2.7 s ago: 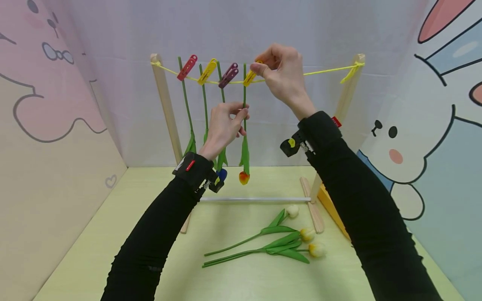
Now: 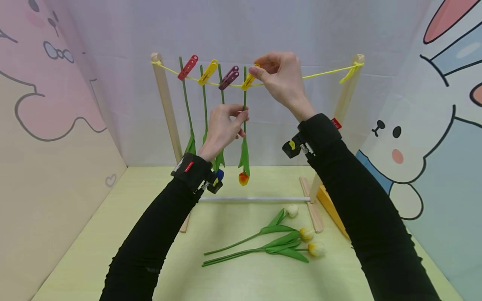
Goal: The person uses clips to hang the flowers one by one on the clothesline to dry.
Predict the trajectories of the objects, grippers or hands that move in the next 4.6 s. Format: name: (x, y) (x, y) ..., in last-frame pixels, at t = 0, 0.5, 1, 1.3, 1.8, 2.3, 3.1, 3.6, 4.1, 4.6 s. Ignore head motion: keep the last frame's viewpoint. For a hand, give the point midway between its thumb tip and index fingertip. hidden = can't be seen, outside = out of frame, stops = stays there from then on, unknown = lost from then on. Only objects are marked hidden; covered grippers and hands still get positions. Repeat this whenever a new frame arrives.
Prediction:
red clothespin: hidden hidden hidden hidden (367, 220) (367, 220) (364, 212) (356, 200) (349, 194) (338, 193)
left hand: (249, 112) (247, 111) (243, 125) (244, 175) (239, 216) (237, 223) (238, 227) (241, 237) (241, 244) (237, 247)
right hand: (250, 67) (254, 65) (275, 95) (306, 148) (351, 195) (360, 212) (361, 214) (352, 199) (347, 190) (340, 187)

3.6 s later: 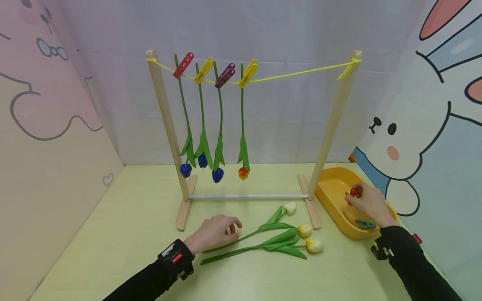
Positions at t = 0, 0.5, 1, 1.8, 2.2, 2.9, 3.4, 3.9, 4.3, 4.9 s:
white tulip: (256, 232) (256, 232) (255, 232) (254, 230) (257, 233) (260, 220) (262, 204) (262, 173) (265, 159) (267, 147)
red clothespin: (352, 196) (345, 190) (334, 190) (330, 189) (334, 186) (337, 178) (337, 173) (337, 158) (334, 137) (317, 108)
left hand: (239, 233) (239, 240) (235, 243) (241, 241) (243, 247) (254, 231) (260, 209) (262, 177) (266, 157) (270, 136)
right hand: (348, 195) (343, 186) (336, 183) (333, 179) (338, 178) (343, 171) (344, 166) (343, 149) (341, 127) (321, 100)

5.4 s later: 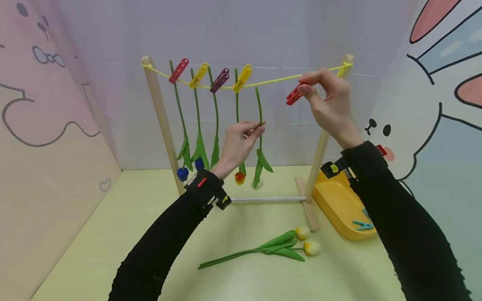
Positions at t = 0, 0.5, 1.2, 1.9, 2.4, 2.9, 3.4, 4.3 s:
white tulip: (261, 142) (260, 136) stops
red clothespin: (295, 94) (282, 80) (276, 73) (271, 76) (269, 77) (268, 78) (266, 78) (265, 79)
left hand: (264, 128) (264, 121) (264, 116) stops
right hand: (299, 85) (285, 68) (278, 60) (272, 63) (270, 64) (269, 64) (267, 65) (264, 66)

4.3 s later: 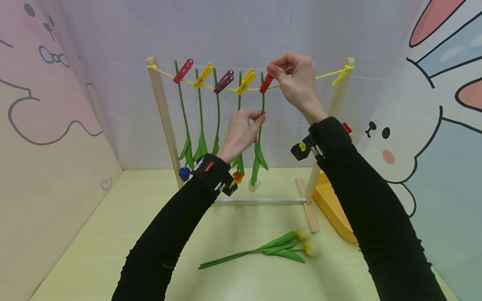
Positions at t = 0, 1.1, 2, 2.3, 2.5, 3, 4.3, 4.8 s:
turquoise clothespin: (361, 226) (361, 226) (361, 226) (361, 226) (361, 226) (361, 226) (352, 198) (334, 200)
left hand: (266, 117) (264, 115) (261, 159) (257, 180) (252, 192) (243, 207) (245, 226) (246, 251)
right hand: (268, 67) (270, 67) (300, 127) (315, 153) (328, 166) (355, 202) (346, 197) (331, 187)

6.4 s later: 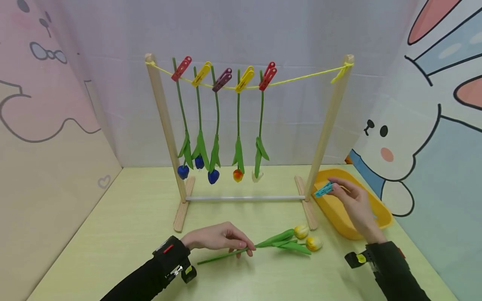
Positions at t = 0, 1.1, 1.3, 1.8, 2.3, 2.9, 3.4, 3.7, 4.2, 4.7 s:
yellow-white tulip: (269, 245) (269, 208) (270, 205) (268, 178) (276, 155) (283, 135) (281, 127) stops
turquoise clothespin: (325, 190) (333, 171) (333, 163) (338, 136) (331, 104) (316, 73) (299, 68) (297, 68) (294, 71) (289, 75)
left hand: (250, 249) (260, 200) (261, 194) (267, 169) (278, 145) (289, 118) (289, 108) stops
right hand: (329, 183) (340, 162) (341, 154) (345, 128) (336, 96) (321, 63) (304, 54) (304, 53) (298, 55) (295, 59)

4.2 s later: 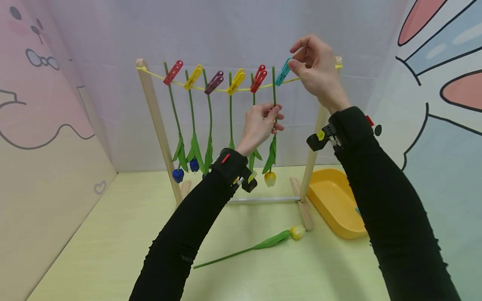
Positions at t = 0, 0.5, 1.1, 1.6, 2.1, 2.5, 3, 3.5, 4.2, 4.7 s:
left hand: (281, 109) (280, 110) (279, 110) (279, 110) (278, 110) (275, 112) (271, 121) (269, 145) (258, 195) (247, 224)
right hand: (288, 57) (285, 61) (278, 63) (278, 69) (278, 67) (278, 67) (281, 69) (298, 82) (320, 145) (347, 184)

